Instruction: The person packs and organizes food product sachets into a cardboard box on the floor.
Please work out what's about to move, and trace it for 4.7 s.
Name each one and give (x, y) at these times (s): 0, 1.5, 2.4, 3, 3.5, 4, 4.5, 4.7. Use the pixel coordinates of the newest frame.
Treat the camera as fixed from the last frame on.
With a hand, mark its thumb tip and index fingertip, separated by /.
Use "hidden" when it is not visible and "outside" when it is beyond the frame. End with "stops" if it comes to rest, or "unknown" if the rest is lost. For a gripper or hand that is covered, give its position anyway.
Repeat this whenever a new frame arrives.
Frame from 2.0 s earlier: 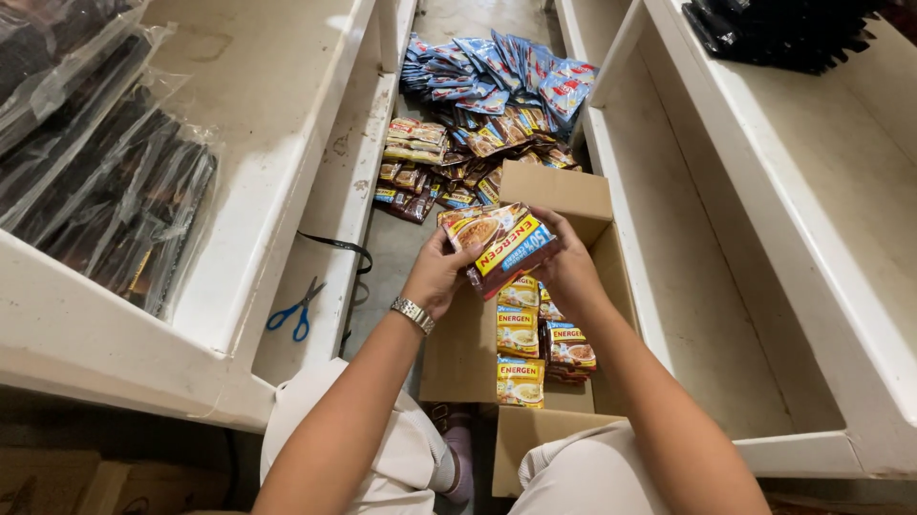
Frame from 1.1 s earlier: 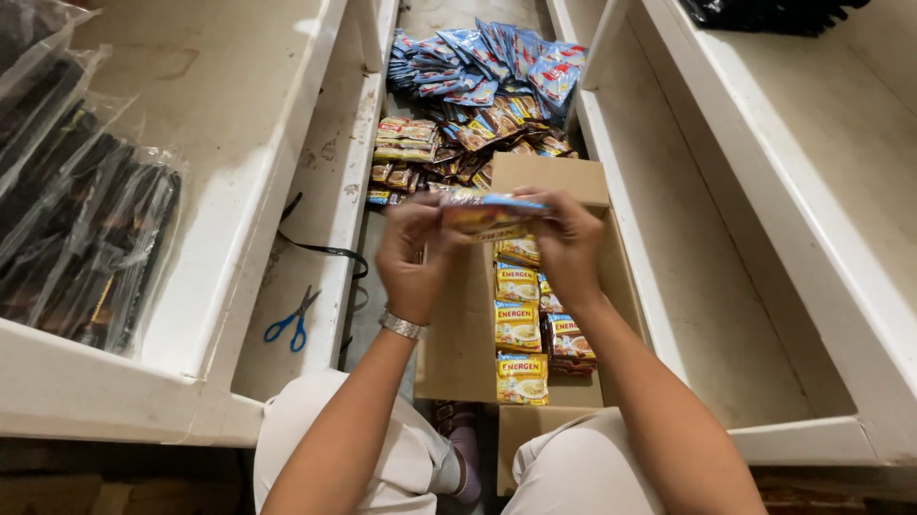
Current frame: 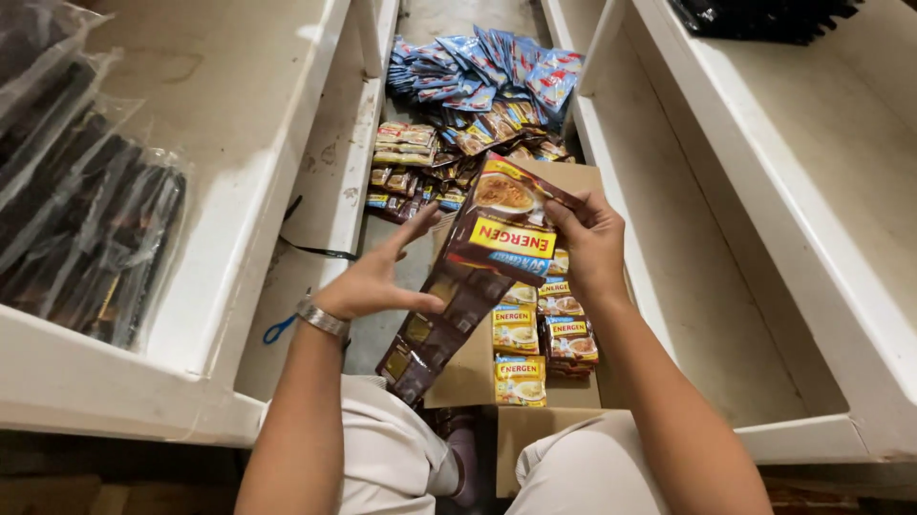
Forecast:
brown Energen sachet strip: (480, 265) (483, 261) (460, 251) (475, 242) (432, 259) (467, 251) (520, 225) (492, 236)
left hand: (443, 309)/(434, 204) (450, 291)/(456, 258) (451, 241)/(435, 228) (440, 255)/(418, 241) (428, 242)/(394, 176) (441, 227)/(393, 181) (446, 254)/(448, 243) (437, 239)/(422, 228)
right hand: (549, 205)/(553, 205) (558, 208)/(546, 188) (481, 237)/(493, 213) (503, 233)/(535, 177) (463, 299)/(470, 205) (484, 240)/(505, 213) (564, 202)/(587, 177) (526, 220)/(573, 182)

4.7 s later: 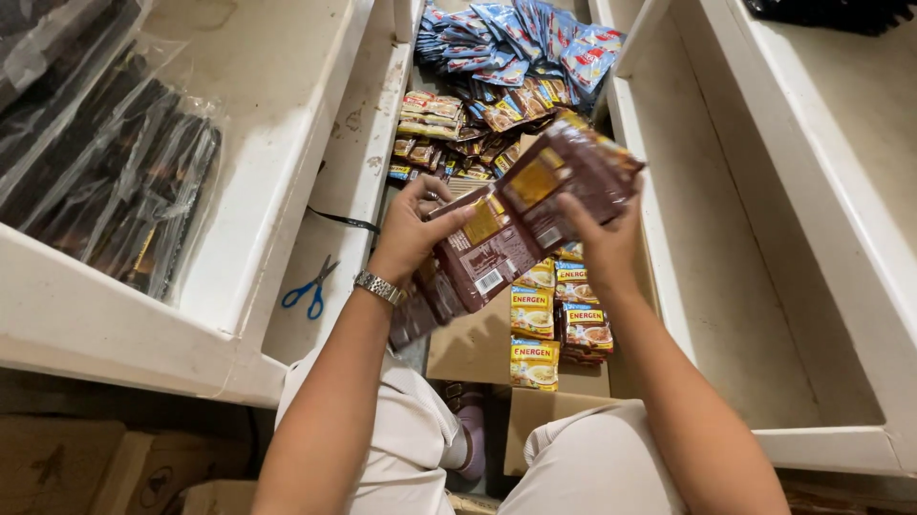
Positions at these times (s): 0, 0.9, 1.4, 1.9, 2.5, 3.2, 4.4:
brown Energen sachet strip: (527, 215) (483, 243) (548, 210) (521, 199) (499, 231) (556, 288) (594, 362)
left hand: (470, 214)/(454, 202) (470, 204)/(446, 165) (484, 241)/(476, 214) (437, 191)/(474, 202) (485, 223)/(485, 208) (552, 291)/(510, 263) (583, 383)/(596, 335)
right hand: (565, 201)/(617, 163) (501, 241)/(520, 189) (602, 196)/(623, 168) (529, 232)/(588, 163) (588, 201)/(562, 188) (576, 273)/(565, 260) (681, 354)/(683, 307)

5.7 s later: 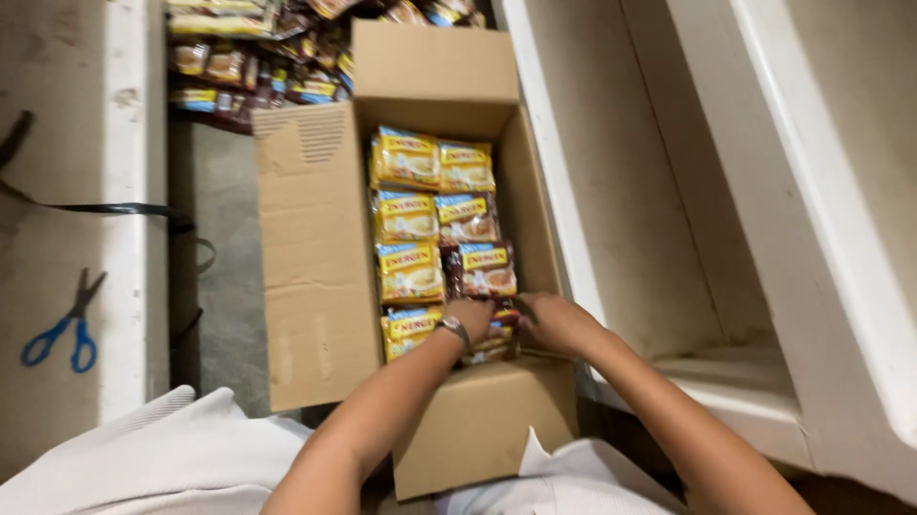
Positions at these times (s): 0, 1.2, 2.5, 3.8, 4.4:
brown Energen sachet strip: (491, 332) (507, 318) (486, 296) stops
left hand: (508, 331)/(488, 307) (495, 315)/(507, 289) (438, 176)/(420, 132) (442, 219)/(450, 202) (393, 133)/(396, 119)
right hand: (521, 319)/(521, 295) (501, 253)/(502, 264) (450, 225)/(455, 190) (463, 211)/(482, 213) (401, 163)/(399, 124)

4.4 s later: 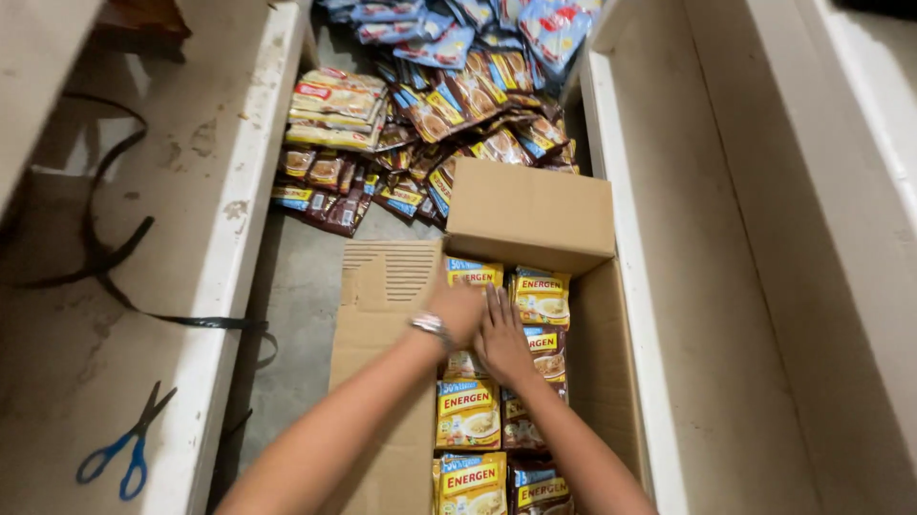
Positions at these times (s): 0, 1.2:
left hand: (472, 308)/(477, 289) (348, 215)/(342, 220)
right hand: (474, 336)/(479, 296) (428, 377)/(432, 336)

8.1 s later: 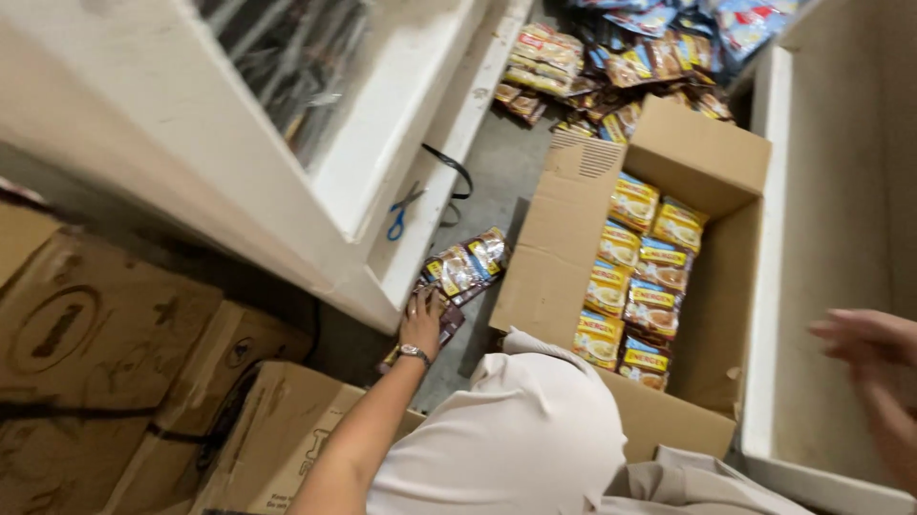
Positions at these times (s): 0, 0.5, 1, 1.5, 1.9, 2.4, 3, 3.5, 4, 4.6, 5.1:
brown Energen sachet strip: (430, 322) (479, 250) (621, 164) (557, 213) (564, 238) (582, 195) (611, 215) (619, 206) (632, 225) (583, 301) (607, 304)
left hand: (435, 320)/(432, 287) (471, 263)/(460, 255) (619, 114)/(592, 101) (554, 165)/(531, 149) (548, 172)/(546, 170) (529, 155)/(538, 164) (578, 197)/(582, 184) (561, 171)/(580, 172) (557, 248)/(576, 197) (586, 266)/(609, 254) (557, 198)/(545, 208)
right hand: (849, 348)/(829, 319) (758, 325)/(749, 292) (687, 236)/(685, 211) (588, 260)/(578, 245) (627, 225)/(605, 236) (707, 203)/(691, 214) (692, 221)/(669, 218) (678, 228)/(675, 205) (755, 223)/(729, 206) (684, 259)/(723, 193) (624, 257)/(615, 262)

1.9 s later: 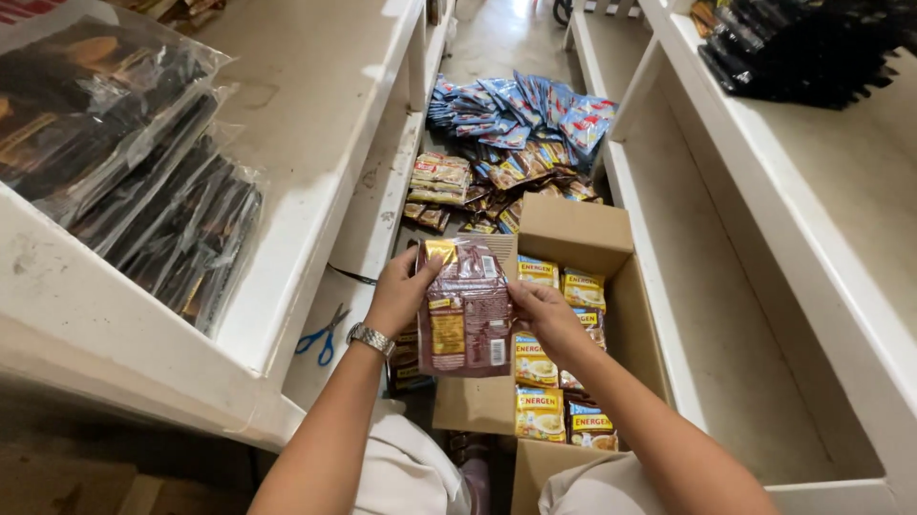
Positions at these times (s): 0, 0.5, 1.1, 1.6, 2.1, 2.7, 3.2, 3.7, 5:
brown Energen sachet strip: (466, 308) (473, 271) (497, 281) (498, 273) (511, 286) (488, 356) (508, 354) (545, 289) (483, 305)
left hand: (438, 257)/(440, 256) (421, 247)/(433, 253) (466, 272)/(470, 262) (446, 254)/(463, 253) (459, 316)/(467, 273) (483, 325)/(499, 312) (450, 276)/(446, 286) (494, 311)/(496, 292) (420, 251)/(462, 258)
right hand: (512, 287)/(499, 300) (570, 259)/(561, 270) (555, 274)/(542, 276) (544, 281)/(540, 264) (591, 267)/(572, 258) (543, 302)/(558, 249) (509, 312)/(507, 318) (595, 263)/(587, 256) (524, 318)/(527, 280)

